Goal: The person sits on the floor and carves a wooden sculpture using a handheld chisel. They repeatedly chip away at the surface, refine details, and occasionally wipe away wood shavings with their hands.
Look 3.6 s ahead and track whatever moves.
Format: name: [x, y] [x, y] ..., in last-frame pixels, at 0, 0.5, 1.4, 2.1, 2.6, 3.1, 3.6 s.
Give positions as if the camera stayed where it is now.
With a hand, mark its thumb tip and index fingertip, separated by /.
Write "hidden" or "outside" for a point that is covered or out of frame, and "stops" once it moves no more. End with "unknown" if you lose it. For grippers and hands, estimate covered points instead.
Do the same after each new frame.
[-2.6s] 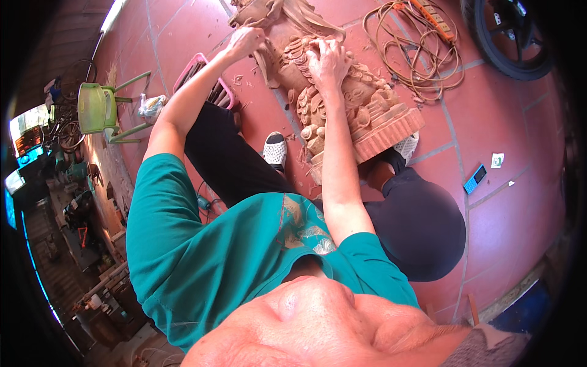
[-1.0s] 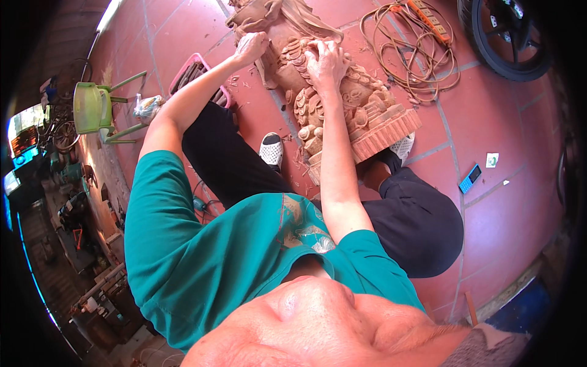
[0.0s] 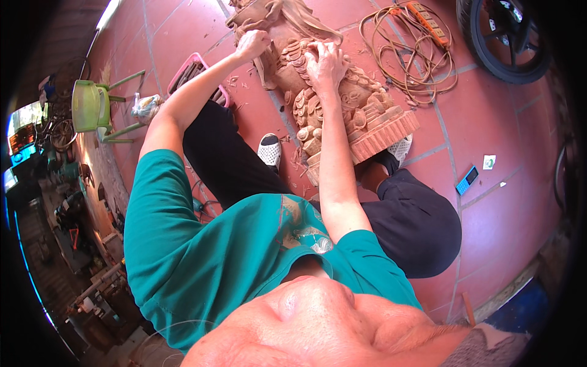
small hand chisel: [271, 42] [275, 44] [279, 42] [283, 38] [289, 36] stops
left hand: [271, 40]/[270, 40] [273, 42]/[274, 42] [275, 42]/[277, 43] [280, 38]/[279, 38] [287, 36]/[285, 37] stops

